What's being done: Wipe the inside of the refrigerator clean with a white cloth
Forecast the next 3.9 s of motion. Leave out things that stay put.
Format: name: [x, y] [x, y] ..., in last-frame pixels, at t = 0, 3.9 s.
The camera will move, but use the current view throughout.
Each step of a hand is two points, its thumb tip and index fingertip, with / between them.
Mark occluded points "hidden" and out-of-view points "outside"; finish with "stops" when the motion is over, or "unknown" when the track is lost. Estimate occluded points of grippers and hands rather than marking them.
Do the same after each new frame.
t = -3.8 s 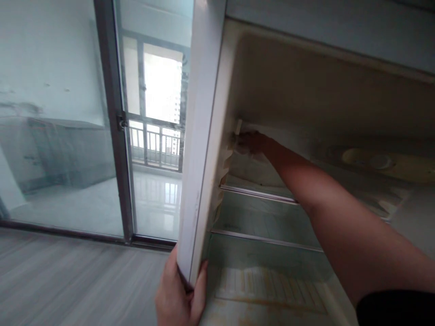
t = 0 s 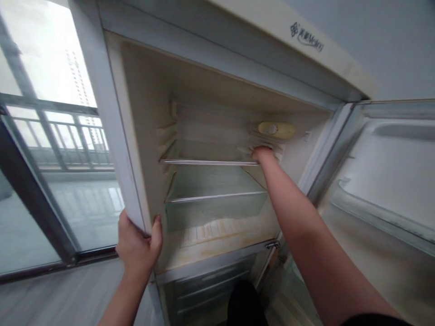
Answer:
white cleaning cloth: [261, 149] [304, 132]
right hand: [255, 155]/[256, 154] [288, 148]/[305, 126]

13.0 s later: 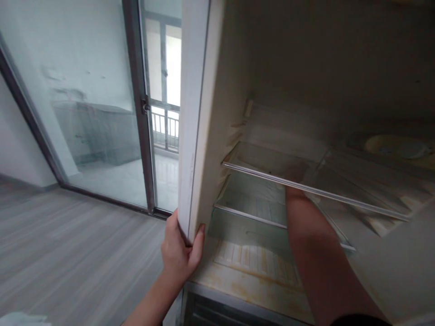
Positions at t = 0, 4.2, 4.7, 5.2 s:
white cleaning cloth: hidden [305, 196] [336, 217] [335, 208]

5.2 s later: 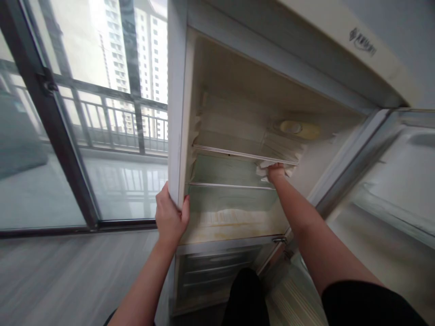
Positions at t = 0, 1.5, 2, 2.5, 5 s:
white cleaning cloth: [269, 169] [280, 171] [243, 188] [223, 182] hidden
right hand: [269, 172]/[269, 170] [272, 175]/[275, 172] [235, 185]/[231, 180] [229, 169]/[226, 163] unknown

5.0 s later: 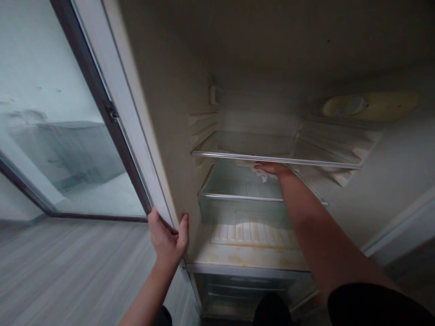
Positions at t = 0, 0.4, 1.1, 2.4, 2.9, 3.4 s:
white cleaning cloth: hidden [277, 174] [286, 181] [219, 177] [246, 176] [270, 174]

